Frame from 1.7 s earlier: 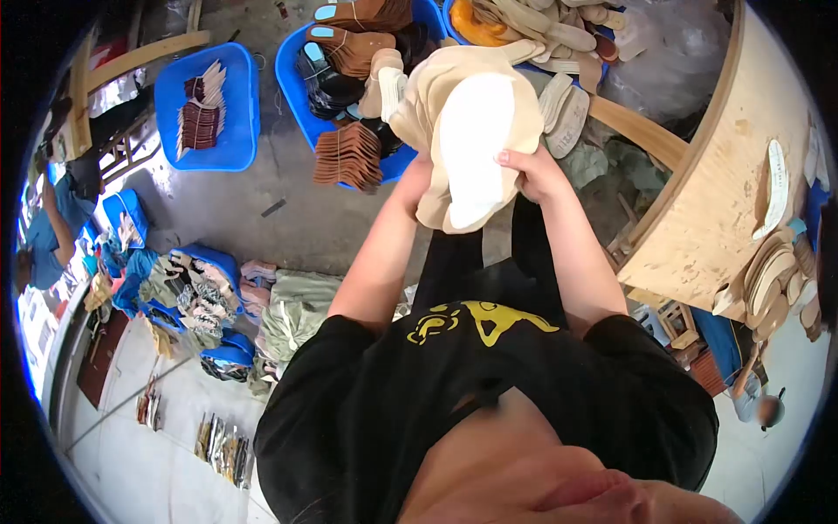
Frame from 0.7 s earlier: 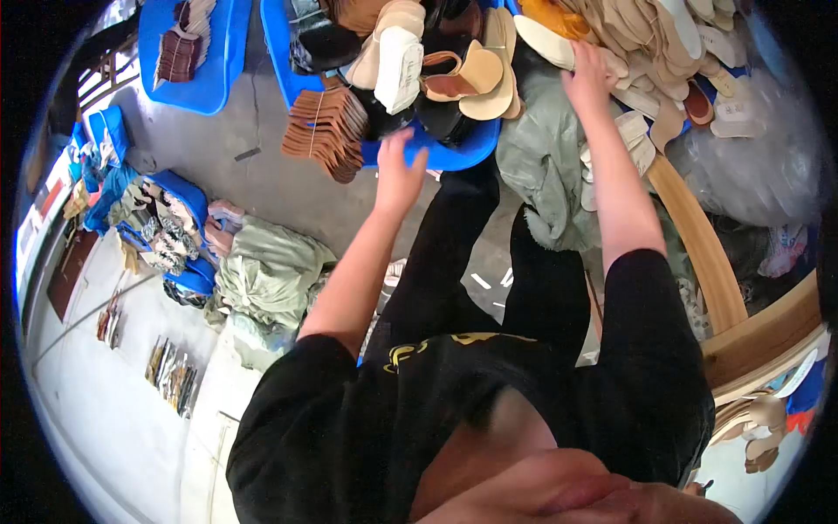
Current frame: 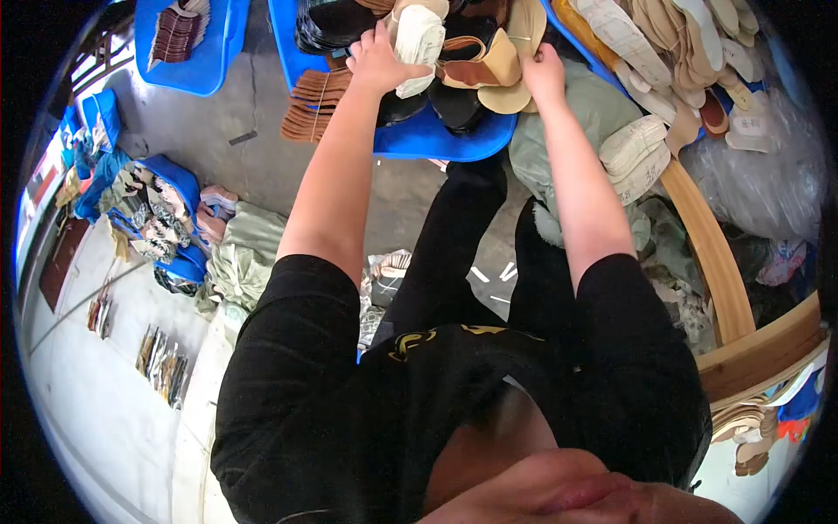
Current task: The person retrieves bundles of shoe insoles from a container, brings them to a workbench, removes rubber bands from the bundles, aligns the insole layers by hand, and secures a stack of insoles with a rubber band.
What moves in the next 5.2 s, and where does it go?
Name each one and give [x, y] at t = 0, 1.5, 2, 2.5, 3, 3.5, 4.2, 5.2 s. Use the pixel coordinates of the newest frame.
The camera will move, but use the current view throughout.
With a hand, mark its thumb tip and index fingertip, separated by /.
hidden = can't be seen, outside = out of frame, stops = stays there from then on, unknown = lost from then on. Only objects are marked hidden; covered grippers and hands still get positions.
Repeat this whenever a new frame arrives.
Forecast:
thick white insole bundle: [416, 39] [490, 33] [581, 46] [646, 67] [659, 78] [682, 103] [735, 171] [726, 512]
bunch of tan insoles: [500, 59] [686, 54] [698, 73] [710, 96] [710, 96] [710, 96] [710, 96] hidden
white insole bundle marked 38: [643, 172] [643, 172] [643, 172] [669, 156] [666, 148] [653, 169] [714, 188] hidden
banded off-white insole bundle: [628, 145] [628, 145] [628, 145] [639, 132] [630, 130] [614, 135] [702, 141] hidden
left hand: [427, 73]/[379, 23] [524, 72]/[465, 21] [682, 85]/[682, 42] [629, 105]/[620, 81] [645, 92]/[624, 56] [654, 109]/[639, 78] [700, 129]/[681, 122] [360, 350]/[355, 339]
right hand: [516, 49]/[530, 48] [699, 54]/[707, 58] [641, 170]/[642, 189] [624, 132]/[672, 167] [645, 137]/[662, 150] [677, 152]/[651, 146] [720, 171]/[702, 161] outside/[543, 520]

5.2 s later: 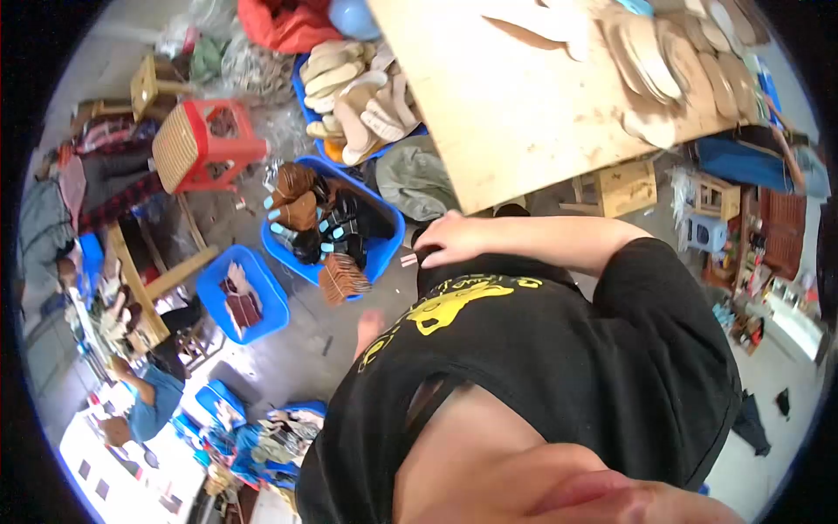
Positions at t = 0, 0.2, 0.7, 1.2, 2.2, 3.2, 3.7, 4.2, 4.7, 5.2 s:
white printed insole board: [524, 20] [524, 20] [524, 20] [524, 20] [652, 150] [626, 143] [623, 142] [601, 144] [601, 144] [609, 140]
left hand: [371, 312]/[373, 315] [404, 266]/[401, 270] [628, 123]/[614, 116] [604, 76]/[591, 82] [633, 116]/[619, 100] [614, 119]/[616, 113] [634, 131]/[631, 107] stops
right hand: [429, 269]/[420, 252] [563, 185]/[561, 171] [654, 153]/[664, 130] [632, 157]/[633, 120] [683, 147]/[675, 139] [657, 127]/[650, 113] [658, 126]/[652, 121] [667, 123]/[662, 128] [667, 125]/[669, 132] [663, 131]/[657, 116]

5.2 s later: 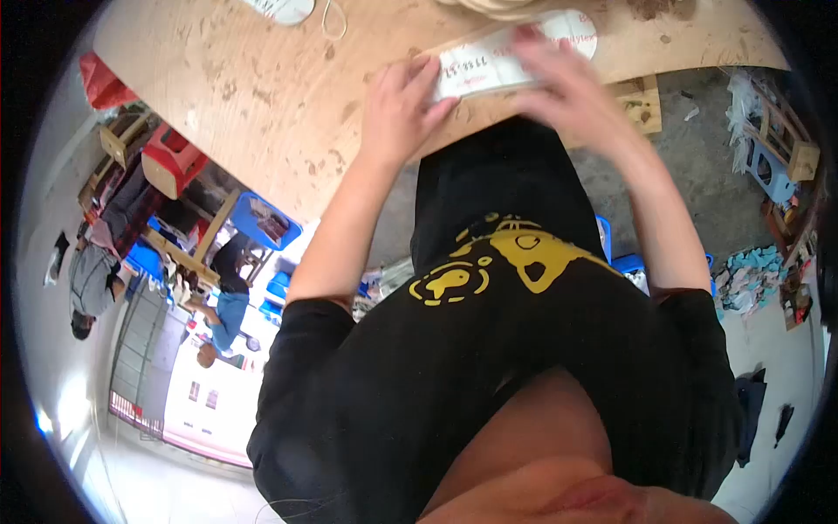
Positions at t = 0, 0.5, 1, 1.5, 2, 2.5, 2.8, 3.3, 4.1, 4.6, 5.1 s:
white printed insole board: [508, 58] [519, 61] [566, 78] hidden hidden hidden hidden hidden [200, 137] [180, 141] [106, 95]
beige insole cover: [491, 35] [534, 85] [591, 106] [343, 217] [210, 175] [200, 214] [186, 215] [180, 244] [146, 269] [116, 314] [92, 390]
beige insole cover: hidden [583, 82] [653, 127] [349, 325] [258, 149] [304, 132] [388, 99] [400, 99] stops
left hand: [447, 100]/[437, 62] [469, 136]/[460, 96] [495, 242]/[508, 172] [295, 414]/[336, 388] [190, 262]/[195, 230] [196, 259]/[186, 243] [190, 278]/[169, 258] [192, 396]/[141, 327] [164, 404]/[134, 355] [141, 408]/[104, 375] [154, 477]/[102, 396]
right hand: [523, 93]/[523, 43] [526, 112]/[515, 106] [555, 209]/[523, 199] [305, 448]/[342, 425] [197, 378]/[157, 331] [292, 213]/[270, 170] [387, 139]/[410, 162] [170, 358]/[183, 315] [201, 396]/[186, 353] [236, 472]/[199, 437] outside

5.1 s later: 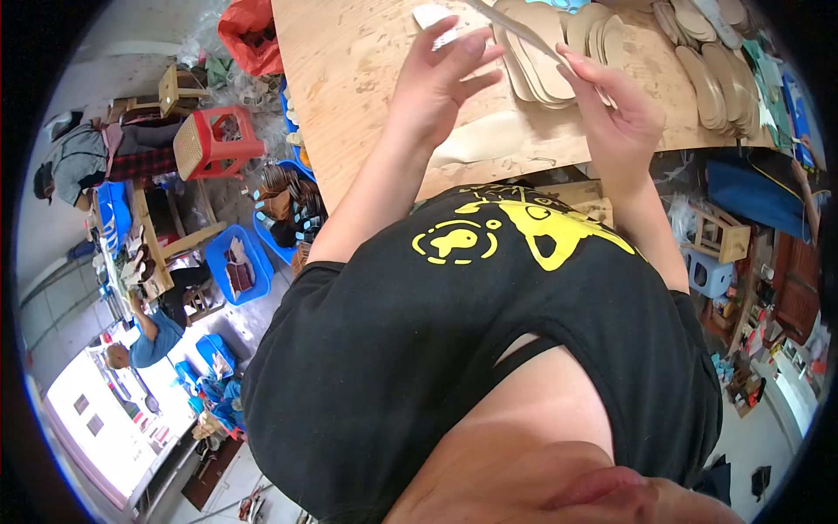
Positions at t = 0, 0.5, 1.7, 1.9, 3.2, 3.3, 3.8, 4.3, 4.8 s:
white printed insole board: [513, 26] hidden [415, 63] [372, 54] [408, 47] [412, 41] hidden hidden hidden
beige insole cover: [521, 31] [521, 39] [448, 60] [391, 41] [440, 55] [446, 45] [385, 32] [412, 49] [548, 107]
left hand: [474, 39]/[462, 24] [526, 42]/[529, 27] [375, 56]/[387, 46] [347, 57]/[350, 43] [395, 82]/[402, 66] [400, 78]/[404, 65] [390, 42]/[402, 28] [422, 65]/[420, 33] [532, 106]/[528, 94]
right hand: [572, 75]/[568, 65] [590, 123]/[601, 81] [467, 39]/[437, 52] [403, 68]/[402, 58] [431, 24]/[429, 30] [428, 34]/[427, 39] [397, 81]/[395, 56] [445, 62]/[446, 56] [546, 85]/[549, 76]

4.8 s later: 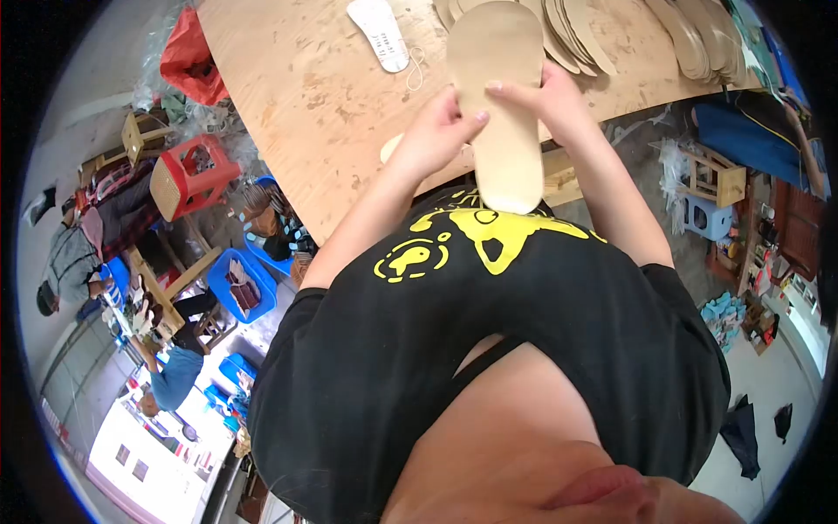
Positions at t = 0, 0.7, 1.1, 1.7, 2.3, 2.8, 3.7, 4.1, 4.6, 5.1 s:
beige insole cover: [501, 107] [585, 93] [591, 82] [626, 80] [643, 95] [641, 97] [704, 137] [708, 139] [706, 142] [700, 138]
left hand: [483, 111]/[478, 94] [586, 57]/[577, 55] [604, 51]/[586, 42] [609, 38]/[615, 9] [625, 56]/[648, 49] [620, 58]/[647, 40] [700, 102]/[723, 97] [703, 100]/[725, 100] [703, 105]/[721, 105] [700, 107]/[714, 96]
right hand: [494, 86]/[499, 69] [612, 32]/[600, 29] [620, 34]/[617, 25] [660, 60]/[663, 41] [680, 30]/[685, 24] [705, 71]/[703, 67] [728, 92]/[732, 81] [722, 85]/[731, 83] [728, 96]/[737, 97] [765, 100]/[759, 89]

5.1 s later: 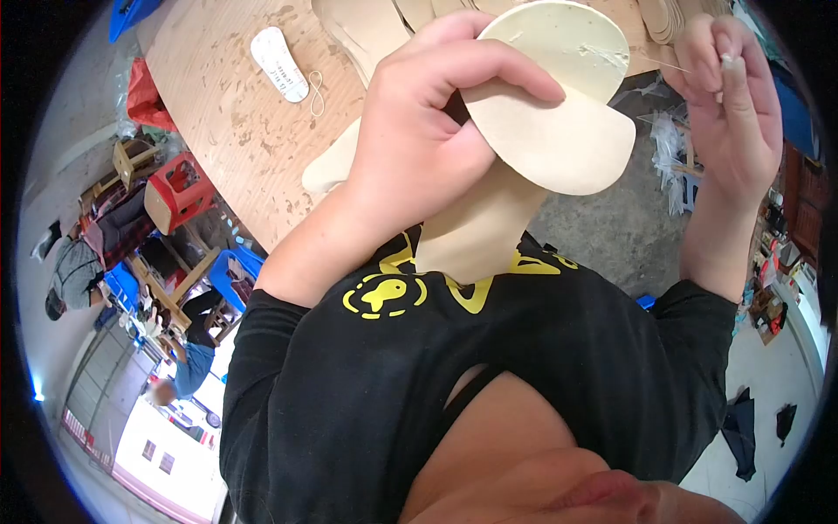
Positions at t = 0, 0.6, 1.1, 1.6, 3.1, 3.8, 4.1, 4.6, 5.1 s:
beige insole cover: [504, 190] [515, 198] [502, 208] [512, 225] [494, 226] [496, 192] [471, 154] [500, 135] [481, 115]
left hand: [527, 119]/[554, 91] [541, 129]/[571, 104] [531, 128]/[554, 108] [541, 150]/[566, 140] [512, 152]/[531, 130] [500, 121]/[532, 87] [462, 86]/[494, 50] [501, 71]/[534, 49] [490, 21]/[475, 19]
right hand: [723, 70]/[706, 45] [619, 72]/[614, 51] [659, 99]/[660, 95] [619, 80]/[629, 70] [618, 95]/[628, 85] [709, 84]/[671, 61] [671, 180]/[682, 177] [629, 106]/[602, 60] [514, 12]/[505, 16]

